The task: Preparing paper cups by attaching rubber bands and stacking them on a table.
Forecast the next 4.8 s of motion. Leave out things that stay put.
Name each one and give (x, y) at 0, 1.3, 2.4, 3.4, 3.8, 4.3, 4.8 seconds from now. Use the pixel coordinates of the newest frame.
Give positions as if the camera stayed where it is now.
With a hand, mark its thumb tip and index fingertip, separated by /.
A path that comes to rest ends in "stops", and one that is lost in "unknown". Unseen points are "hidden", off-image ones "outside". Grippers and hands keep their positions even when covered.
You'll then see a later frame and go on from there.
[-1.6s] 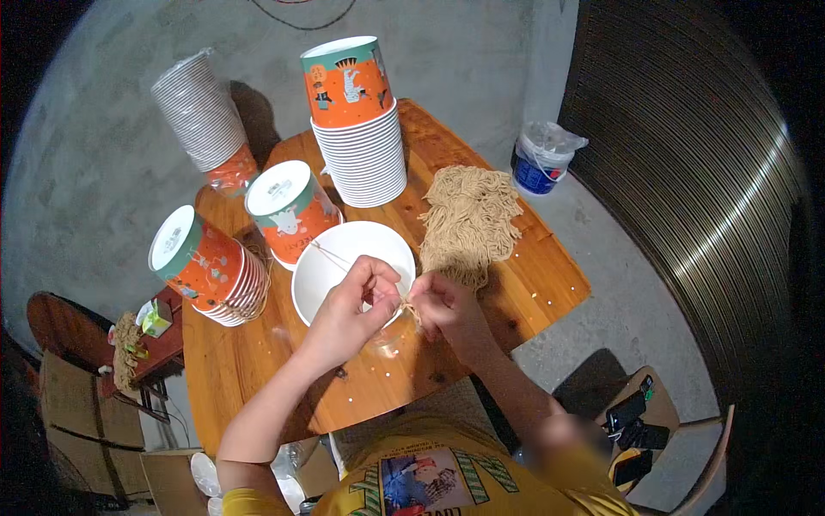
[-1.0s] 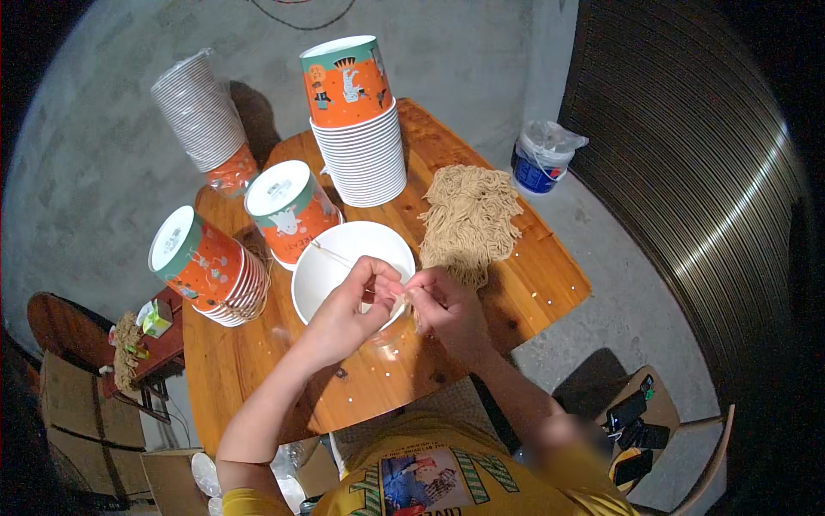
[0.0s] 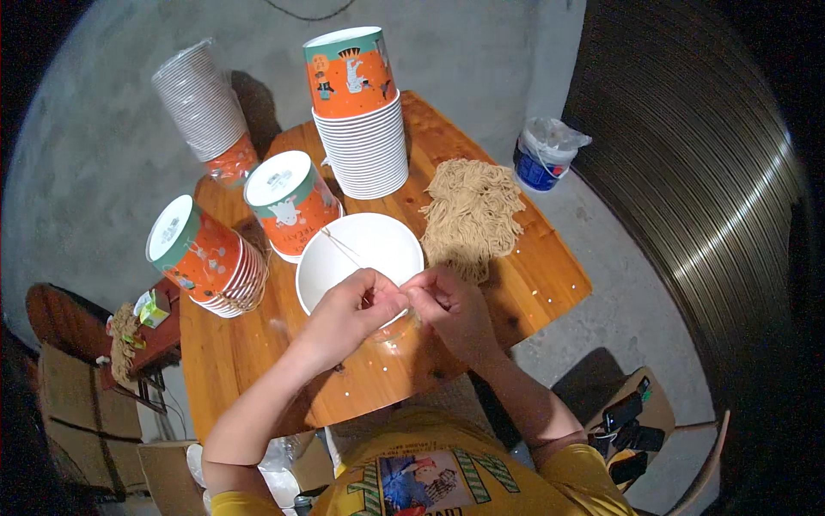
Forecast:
piece of tan twine: (361, 266) (393, 294) stops

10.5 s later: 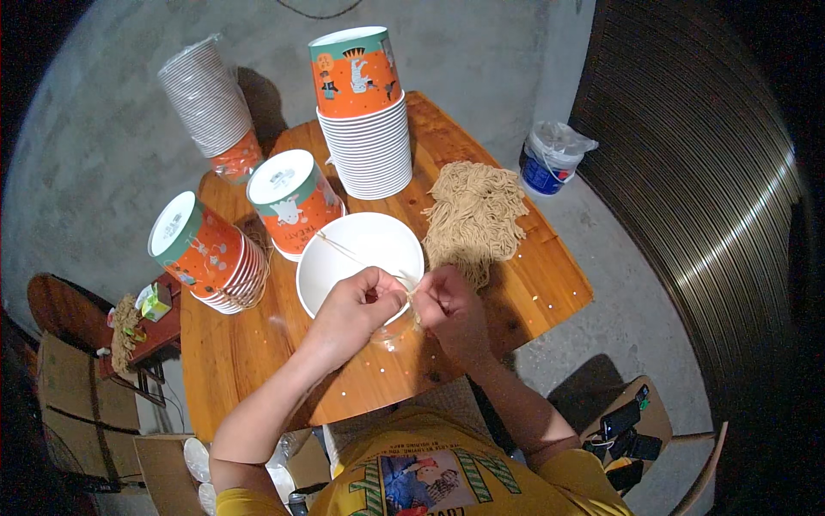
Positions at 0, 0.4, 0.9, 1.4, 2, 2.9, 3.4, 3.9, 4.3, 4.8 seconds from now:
piece of tan twine: (405, 285) (406, 284) (404, 282) (405, 280) (406, 278) (383, 300) (382, 272) (393, 280) (391, 283) (380, 280)
left hand: (402, 297)/(400, 298) (401, 296)/(399, 298) (405, 306)/(401, 302) (399, 303)/(391, 302) (391, 304)/(386, 299) (353, 338)/(344, 339) (366, 322)/(370, 325) (370, 327)/(372, 327) (369, 320)/(374, 323) (365, 313)/(375, 319)
right hand: (418, 294)/(421, 290) (421, 294)/(422, 279) (422, 286)/(419, 288) (424, 283)/(421, 285) (434, 290)/(433, 292) (402, 342)/(405, 331) (382, 342)/(381, 332) (384, 344)/(383, 334) (390, 350)/(390, 342) (387, 363)/(375, 352)

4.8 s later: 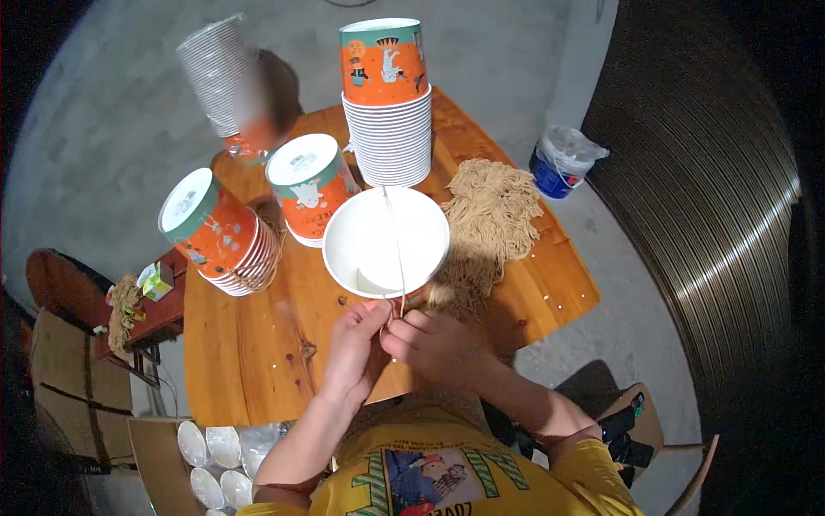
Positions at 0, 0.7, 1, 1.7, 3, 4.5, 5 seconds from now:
orange and green paper bucket: (387, 250) (388, 248) (388, 244) (339, 243) (198, 210) (206, 218) (206, 218)
orange and green paper bucket: (312, 184) (312, 184) (312, 184) (312, 184) (312, 184) (308, 177) (333, 145)
piece of tan twine: (401, 268) (398, 266) (402, 262) hidden (238, 218) (256, 256) (256, 256)
left hand: (384, 300)/(394, 307) (379, 300)/(388, 305) (384, 299)/(389, 299) (284, 315)/(255, 238) (193, 223)/(151, 196) (304, 233)/(310, 230) (309, 236)/(308, 227)
right hand: (402, 352)/(391, 341) (396, 345)/(388, 336) (401, 342)/(393, 333) (426, 205)/(426, 209) (233, 181)/(233, 177) (313, 170)/(320, 158) (384, 158)/(393, 144)

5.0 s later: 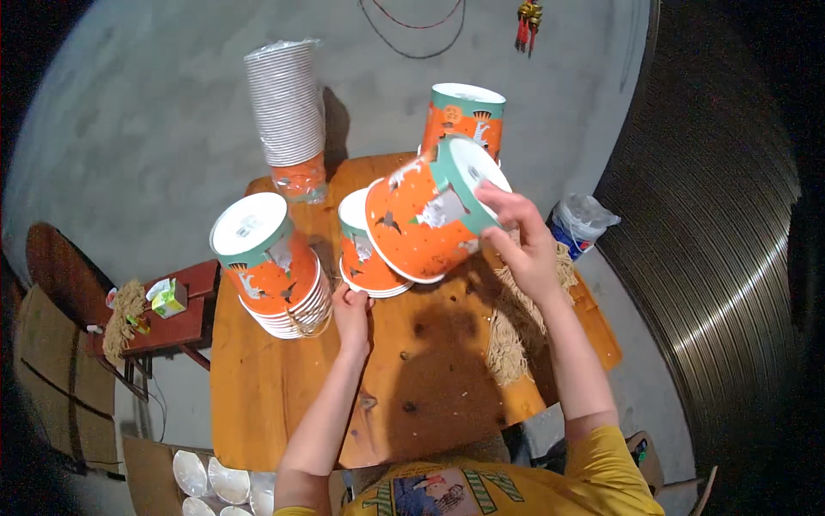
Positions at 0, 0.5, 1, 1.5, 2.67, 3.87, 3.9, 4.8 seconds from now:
orange and green paper bucket: (434, 210) (430, 308) (396, 317) (399, 315) (402, 318) (399, 312) stops
piece of tan twine: hidden hidden (522, 295) (497, 326) (436, 367) (428, 361) (427, 361) (432, 320)
left hand: (364, 287)/(361, 278) (364, 307)/(372, 304) (406, 351)/(406, 343) (478, 357)/(465, 323) (406, 380)/(404, 369) (416, 347)/(415, 342) (417, 345)/(416, 342) (424, 329)/(426, 316)
right hand: (486, 232)/(498, 222) (490, 344)/(498, 316) (534, 299)/(531, 293) (514, 332)/(511, 317) (441, 374)/(447, 375) (433, 357)/(442, 357) (433, 357)/(442, 357) (436, 333)/(440, 336)

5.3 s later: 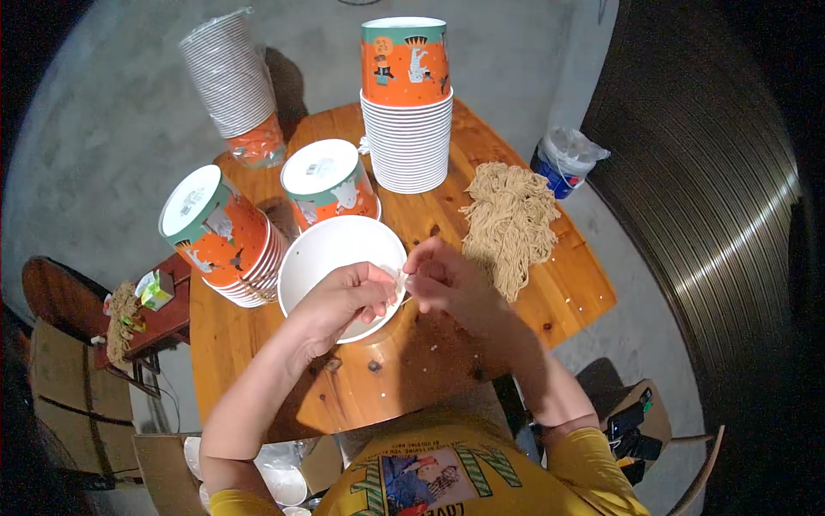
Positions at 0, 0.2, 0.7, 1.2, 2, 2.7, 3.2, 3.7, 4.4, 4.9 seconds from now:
piece of tan twine: (401, 281) (399, 298) (415, 296) (405, 310) (420, 295) (416, 301) (412, 305) (414, 304) (415, 287) (426, 292)
left hand: (392, 295)/(393, 288) (398, 289)/(402, 285) (405, 296)/(410, 300) (406, 295)/(412, 294) (398, 294)/(401, 271) (395, 299)/(393, 292) (397, 296)/(391, 291) (398, 298)/(394, 292) (406, 292)/(402, 273) (409, 292)/(406, 271)
right hand: (404, 280)/(406, 274) (405, 285)/(401, 278) (426, 272)/(424, 261) (404, 319)/(408, 313) (405, 298)/(413, 291) (408, 301)/(415, 300) (415, 310)/(417, 303) (417, 308)/(418, 303) (420, 292)/(427, 294) (428, 294)/(429, 282)

